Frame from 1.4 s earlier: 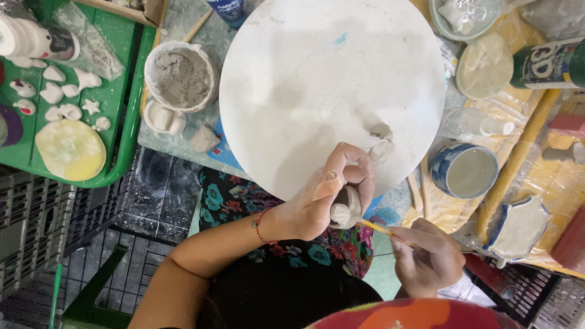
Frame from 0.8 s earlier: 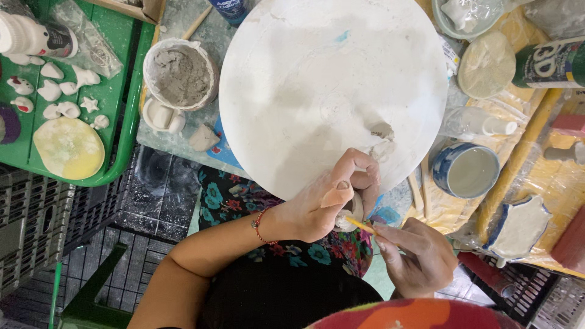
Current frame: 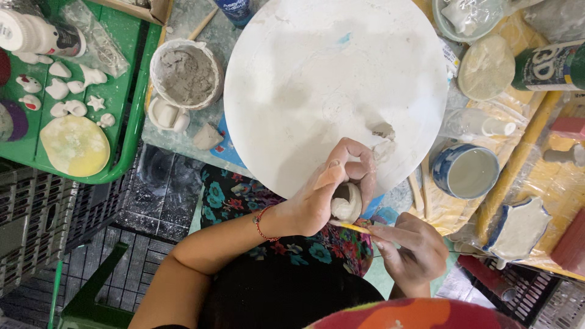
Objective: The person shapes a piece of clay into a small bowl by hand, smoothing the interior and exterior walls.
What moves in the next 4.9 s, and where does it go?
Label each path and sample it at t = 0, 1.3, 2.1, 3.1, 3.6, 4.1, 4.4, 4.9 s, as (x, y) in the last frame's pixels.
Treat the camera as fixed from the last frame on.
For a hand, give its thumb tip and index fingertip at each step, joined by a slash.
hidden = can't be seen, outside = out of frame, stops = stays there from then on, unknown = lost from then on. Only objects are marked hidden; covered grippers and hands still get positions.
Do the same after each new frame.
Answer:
small gray clay bowl: (346, 203) (351, 173) (339, 178) (339, 188) (339, 189) stops
thin yellow paintbrush: (367, 231) (418, 198) (389, 192) (414, 181) (413, 195) (415, 187) (411, 193) (418, 194)
left hand: (338, 164)/(368, 168) (345, 143)/(363, 138) (339, 164)/(357, 154) (348, 184)/(362, 175) (346, 186)/(360, 177) (345, 187)/(367, 178) stops
right hand: (371, 238)/(386, 230) (429, 208)/(433, 199) (404, 198)/(415, 197) (421, 185)/(427, 176) (427, 202)/(434, 190) (427, 192)/(438, 186) (421, 198)/(433, 190) (432, 196)/(442, 190)

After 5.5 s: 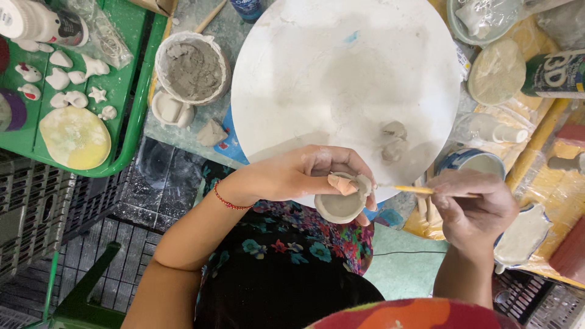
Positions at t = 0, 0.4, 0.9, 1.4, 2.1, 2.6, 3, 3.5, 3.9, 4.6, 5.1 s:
small gray clay bowl: (342, 198) (344, 195) (341, 197) (337, 199) (332, 199) (341, 198) (342, 201) (345, 202) (357, 196) stops
thin yellow paintbrush: (424, 190) (415, 197) (412, 189) (410, 200) (401, 199) (419, 199) (429, 188) (441, 198) (440, 206) (426, 212) (423, 215)
left hand: (352, 189)/(370, 186) (351, 188)/(370, 185) (350, 188)/(368, 187) (347, 193)/(376, 182) (346, 192)/(378, 180) (356, 195)/(367, 190) (353, 198)/(363, 195) (355, 201)/(367, 196) (367, 197)/(380, 186) (372, 198)/(376, 191) (372, 196)/(376, 186)
right hand: (437, 193)/(446, 193) (426, 198)/(436, 194) (425, 188)/(434, 184) (421, 200)/(432, 196) (410, 198)/(421, 195) (431, 197)/(441, 197) (436, 190)/(445, 188) (451, 203)/(463, 195) (451, 208)/(460, 205) (434, 216)/(446, 210) (431, 235)/(444, 219)

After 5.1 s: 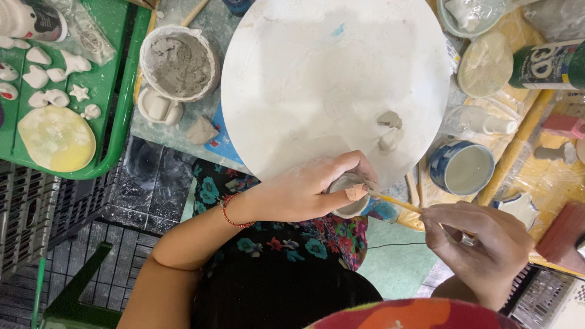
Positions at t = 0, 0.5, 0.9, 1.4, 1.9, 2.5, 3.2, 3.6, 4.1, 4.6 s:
small gray clay bowl: (349, 196) (350, 195) (349, 196) (369, 180) (377, 176) stops
thin yellow paintbrush: (417, 209) (418, 213) (426, 212) (417, 196) (401, 188) (422, 186) (436, 200) (423, 196) (428, 183) (426, 191)
left hand: (365, 193)/(370, 182) (366, 193)/(367, 182) (369, 191)/(372, 181) (372, 191)/(385, 151) (379, 187)/(392, 146) (380, 189)/(392, 147) (373, 214)/(396, 142) (384, 208)/(394, 140) (383, 218)/(398, 148) (380, 212)/(392, 147)
right hand: (425, 229)/(438, 212) (419, 221)/(440, 218) (425, 222)/(447, 218) (429, 204)/(446, 207) (402, 194)/(414, 197) (427, 198)/(437, 202) (455, 212)/(442, 205) (437, 209)/(438, 206) (443, 186)/(445, 187) (442, 196)/(451, 197)

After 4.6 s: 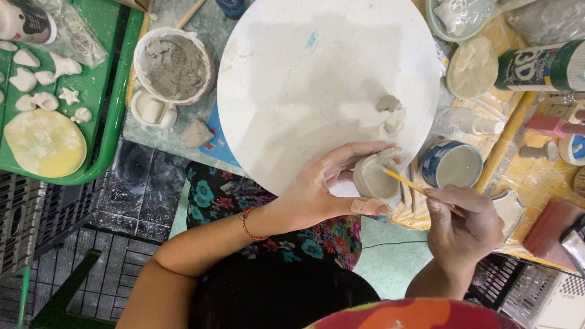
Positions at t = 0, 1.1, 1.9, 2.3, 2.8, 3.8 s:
small gray clay bowl: (378, 176) (381, 180) (381, 181) (382, 180) (380, 179) (380, 190)
thin yellow paintbrush: (420, 190) (431, 184) (434, 188) (437, 188) (432, 183) (427, 183)
left hand: (379, 212)/(388, 148) (378, 214)/(389, 150) (380, 214)/(391, 148) (380, 214)/(392, 149) (382, 213)/(390, 148) (373, 225)/(394, 161)
right hand: (436, 194)/(445, 195) (444, 187)/(454, 189) (447, 192)/(455, 190) (450, 185)/(460, 189) (446, 185)/(458, 186) (444, 187)/(455, 178)

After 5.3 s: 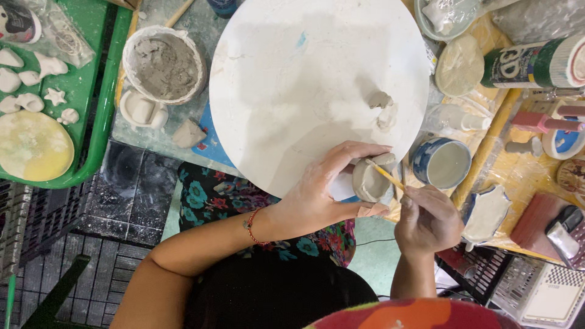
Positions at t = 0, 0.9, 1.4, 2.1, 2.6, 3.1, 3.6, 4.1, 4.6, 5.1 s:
thin yellow paintbrush: (399, 185) (395, 201) (397, 199) (391, 192) (396, 195) (405, 187) (417, 180) (408, 180) (404, 179) (402, 177)
left hand: (383, 216)/(384, 153) (383, 210)/(383, 152) (379, 201)/(380, 152) (376, 204)/(378, 152) (380, 204)/(374, 148) (382, 209)/(376, 149) (372, 215)/(377, 150) (365, 213)/(376, 153) stops
right hand: (413, 192)/(419, 191) (405, 214)/(415, 210) (401, 209)/(414, 210) (404, 205)/(409, 200) (412, 211)/(417, 206) (415, 203)/(424, 198) (424, 191)/(431, 190) (417, 191)/(425, 188) (413, 187)/(421, 186) (409, 185)/(417, 184)

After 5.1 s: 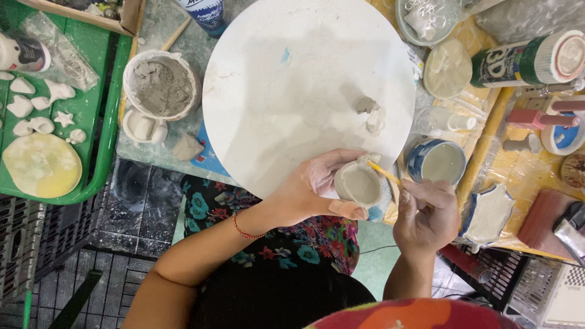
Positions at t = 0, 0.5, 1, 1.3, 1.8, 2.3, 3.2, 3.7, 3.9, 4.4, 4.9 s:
small gray clay bowl: (359, 183) (361, 182) (360, 181) (361, 183) (358, 183) (353, 174) (351, 193) (329, 160) (336, 159) (338, 175) (335, 166)
thin yellow paintbrush: (399, 181) (401, 181) (407, 188) (409, 181) (411, 186) (416, 189) (445, 213) (464, 196) (467, 194) (460, 202) (455, 193)
left hand: (357, 217)/(371, 157) (357, 212)/(369, 155) (357, 213)/(370, 156) (357, 214)/(373, 157) (356, 215)/(370, 158) (359, 185)/(373, 146) (345, 190)/(358, 180) (329, 178)/(341, 136) (330, 193)/(342, 120) (349, 206)/(342, 126) (342, 201)/(337, 133)
right hand: (406, 188)/(414, 187) (409, 187)/(418, 185) (422, 191)/(425, 188) (421, 181)/(424, 182) (424, 188)/(426, 185) (440, 200)/(437, 199) (455, 222)/(445, 215) (479, 206)/(472, 210) (482, 203)/(473, 208) (478, 219)/(471, 217) (470, 206)/(462, 201)

